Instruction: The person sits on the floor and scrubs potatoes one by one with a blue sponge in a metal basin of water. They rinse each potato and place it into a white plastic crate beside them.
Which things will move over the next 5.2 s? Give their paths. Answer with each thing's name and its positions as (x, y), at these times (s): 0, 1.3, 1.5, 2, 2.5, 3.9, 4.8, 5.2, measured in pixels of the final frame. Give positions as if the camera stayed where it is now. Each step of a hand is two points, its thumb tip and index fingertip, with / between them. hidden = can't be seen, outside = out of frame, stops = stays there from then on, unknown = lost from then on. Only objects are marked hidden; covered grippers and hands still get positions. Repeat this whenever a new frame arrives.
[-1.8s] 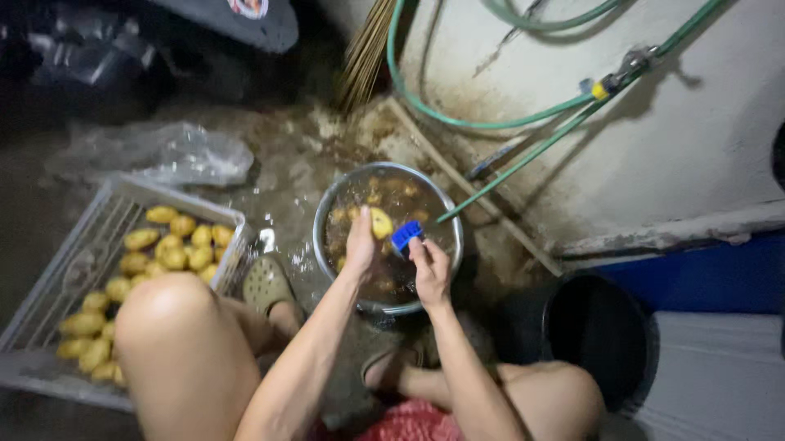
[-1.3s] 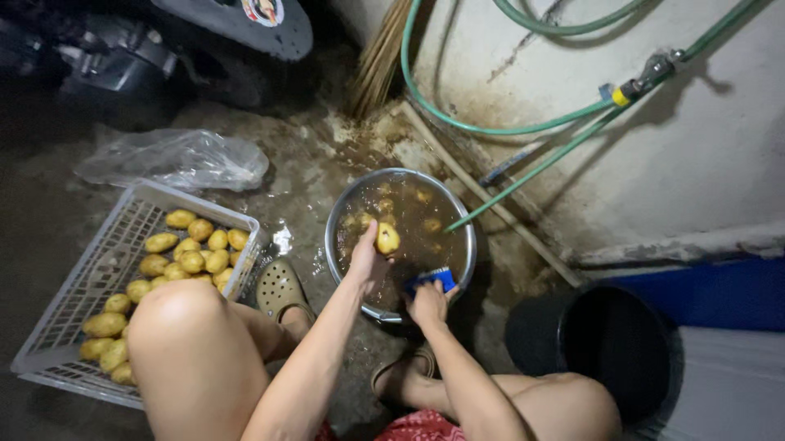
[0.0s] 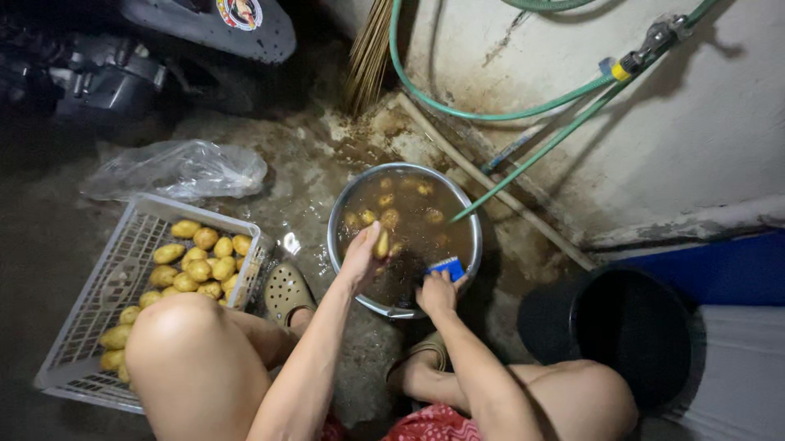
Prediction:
blue scrub brush: (446, 269) (400, 251) (411, 240) (415, 240) (450, 263) (407, 273) (431, 245) (405, 270)
pale yellow oval potato: (380, 243) (375, 241) (384, 241) (393, 243) (389, 239) (375, 229) (391, 227) (374, 228)
left hand: (376, 221)/(388, 231) (361, 223)/(376, 218) (376, 223)/(391, 219) (387, 223)/(397, 227) (369, 217)/(389, 223) (363, 216)/(374, 214) (376, 223)/(390, 219) (357, 212)/(370, 207)
right hand: (410, 286)/(422, 281) (403, 247)/(406, 264) (401, 244)/(409, 249) (411, 245)/(419, 250) (420, 269)/(435, 265) (400, 258)/(406, 276) (419, 249)/(430, 252) (395, 260)/(402, 274)

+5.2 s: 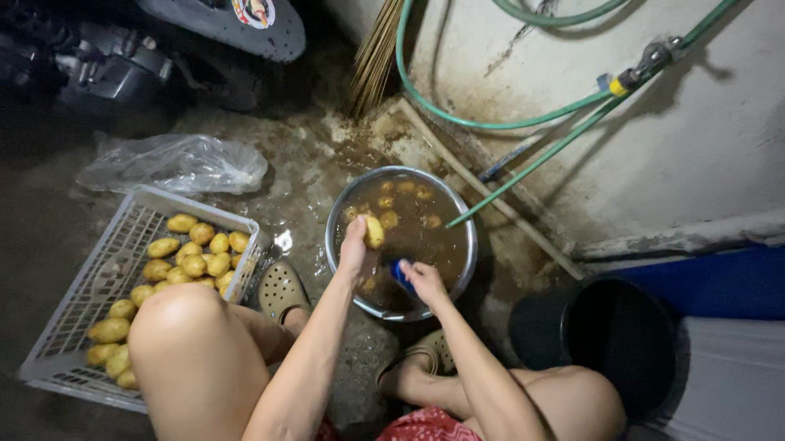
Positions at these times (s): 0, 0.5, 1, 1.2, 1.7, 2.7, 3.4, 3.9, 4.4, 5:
blue scrub brush: (402, 273) (397, 242) (404, 274) (389, 244) (403, 241) (420, 236) (423, 256) (430, 279) (402, 269) (424, 253)
pale yellow oval potato: (373, 230) (390, 225) (374, 232) (374, 235) (378, 235) (387, 237) (228, 235) (184, 238) stops
left hand: (358, 214)/(370, 209) (376, 210)/(387, 209) (360, 221)/(374, 217) (359, 215)/(374, 215) (387, 219)/(387, 213) (381, 218)/(396, 220) (238, 228)/(240, 226) (361, 268)/(360, 258) (371, 244)/(371, 245) (398, 232)/(414, 236)
right hand: (393, 262)/(399, 277) (404, 249)/(411, 255) (395, 261)/(405, 271) (404, 246)/(398, 253) (406, 251)/(412, 253) (403, 238)/(407, 242) (419, 240)/(422, 259) (408, 283)/(420, 282) (392, 265)/(404, 268) (419, 254)/(427, 261)

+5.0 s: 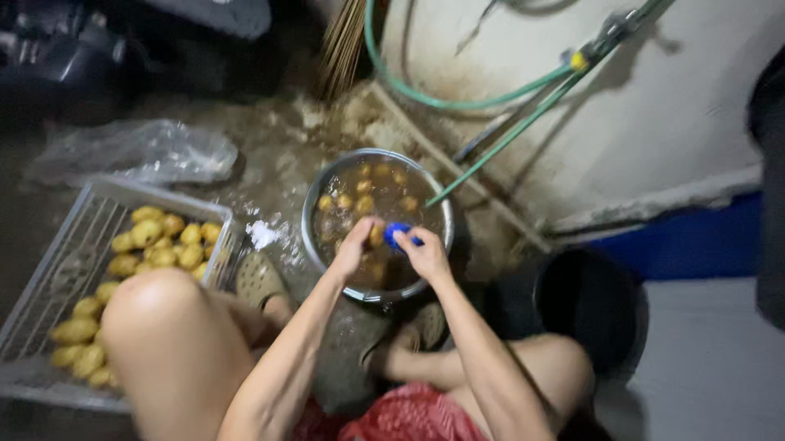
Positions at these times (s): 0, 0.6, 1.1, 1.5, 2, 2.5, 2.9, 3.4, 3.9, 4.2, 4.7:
blue scrub brush: (399, 235) (408, 238) (381, 218) (397, 228) (387, 249) (385, 229) (401, 231) (376, 226) (404, 221) (402, 235) (377, 223)
golden yellow potato: (377, 234) (371, 228) (350, 220) (372, 217) (356, 219) (370, 225) (367, 223) (356, 217) (372, 210) (370, 212) (354, 218)
left hand: (372, 215)/(388, 219) (357, 212)/(373, 208) (354, 205)/(356, 199) (354, 199)/(373, 199) (340, 202)/(359, 203) (366, 203)/(378, 203) (356, 207)/(370, 206) (348, 202)/(352, 202) (363, 201)/(372, 195) (359, 206)/(370, 198) (337, 206)/(358, 200)
right hand: (394, 236)/(403, 242) (397, 242)/(408, 248) (390, 219)/(391, 234) (395, 231)/(395, 234) (378, 234)/(382, 249) (385, 230)/(392, 233) (391, 231)/(400, 236) (383, 224)/(383, 238) (393, 228)/(399, 233) (390, 235)/(398, 235) (381, 231)/(384, 241)

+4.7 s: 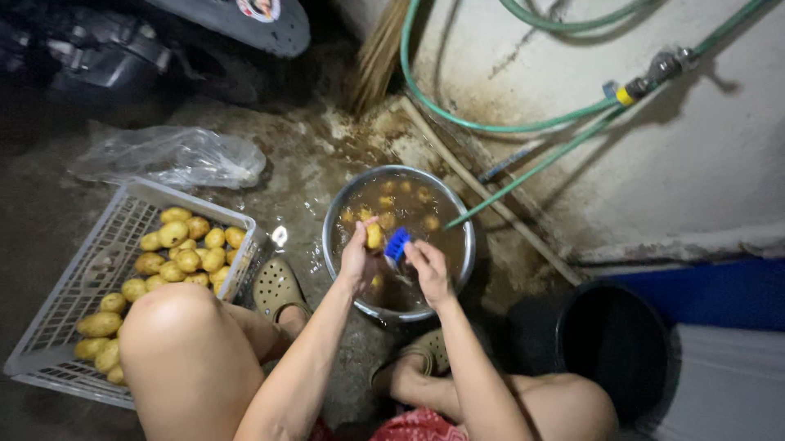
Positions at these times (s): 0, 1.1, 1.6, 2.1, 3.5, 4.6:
blue scrub brush: (397, 244) (421, 246) (393, 242) (421, 236) (441, 268) (429, 238)
golden yellow potato: (374, 235) (389, 240) (372, 235) (390, 239) (381, 231) (388, 247)
left hand: (359, 222)/(380, 217) (378, 224)/(386, 223) (365, 217)/(377, 214) (382, 220)/(399, 222) (371, 218)/(386, 214) (381, 230)/(391, 229)
right hand: (402, 252)/(403, 262) (409, 250)/(420, 252) (398, 245)/(398, 257) (410, 243)/(415, 249) (411, 272)/(424, 269) (410, 242)/(419, 246)

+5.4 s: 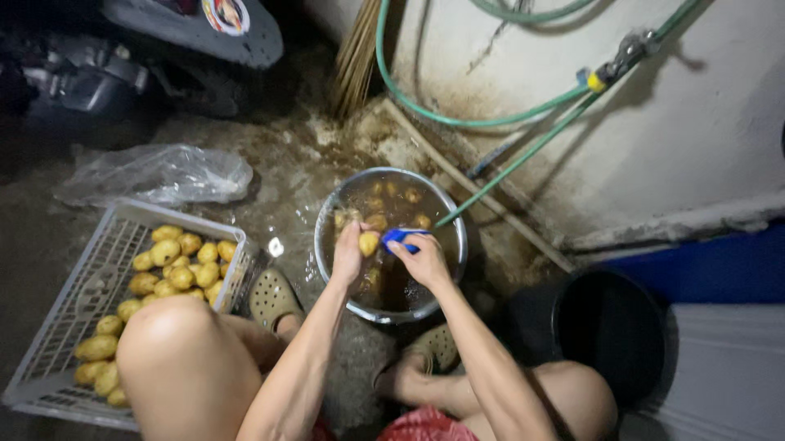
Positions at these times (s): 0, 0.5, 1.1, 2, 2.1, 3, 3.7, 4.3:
blue scrub brush: (401, 239) (409, 241) (430, 274) (392, 241) (415, 253) (411, 246) (409, 233) (417, 246)
golden yellow potato: (369, 243) (377, 247) (371, 239) (383, 227) (383, 232) (375, 229) (374, 236) (212, 245)
left hand: (354, 220)/(371, 225) (367, 224)/(369, 222) (348, 219)/(376, 229) (374, 216)/(388, 212) (366, 218)/(387, 217) (363, 216)/(378, 215) (364, 218)/(380, 215) (212, 236)/(234, 220)
right hand: (389, 244)/(399, 248) (396, 248)/(407, 248) (390, 284)/(403, 273) (398, 246)/(402, 255) (401, 256)/(411, 246) (400, 247)/(407, 253) (397, 241)/(402, 244) (416, 235)/(421, 252)

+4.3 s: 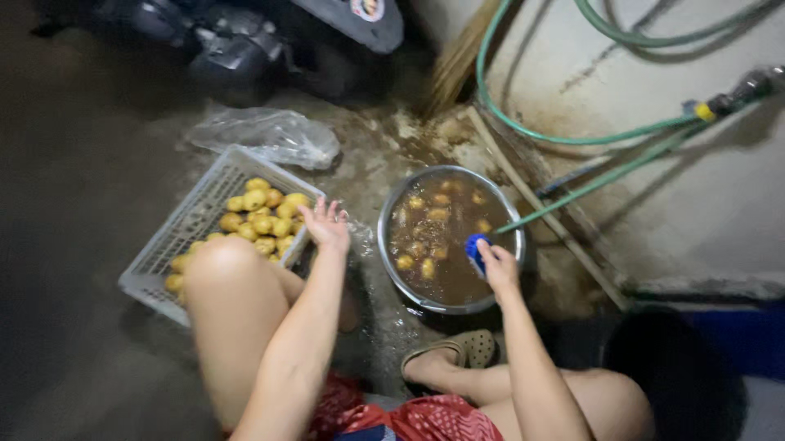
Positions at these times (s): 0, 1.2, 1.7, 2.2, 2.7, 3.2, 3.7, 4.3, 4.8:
blue scrub brush: (477, 251) (442, 250) (465, 243) (482, 260) (463, 239) (486, 236) (490, 280) (474, 244) (459, 243)
golden yellow potato: (296, 203) (270, 232) stops
brownish lumpy potato: hidden hidden hidden (451, 246) (438, 243) (453, 253) (448, 243) (451, 222) (448, 224)
left hand: (298, 195)/(319, 186) (432, 229)/(443, 230) (452, 219)/(460, 231) (444, 224)/(462, 238) (440, 214)/(448, 231) (457, 227)/(463, 231) (445, 225)/(464, 233) (443, 209)/(455, 208) (435, 207)/(453, 208)
right hand: (478, 240)/(479, 258) (446, 249)/(449, 256) (469, 248)/(477, 253) (468, 257)/(478, 263) (469, 238)/(466, 252) (472, 243)/(481, 247) (454, 275)/(468, 272) (466, 243)/(471, 254) (461, 244)/(465, 257)

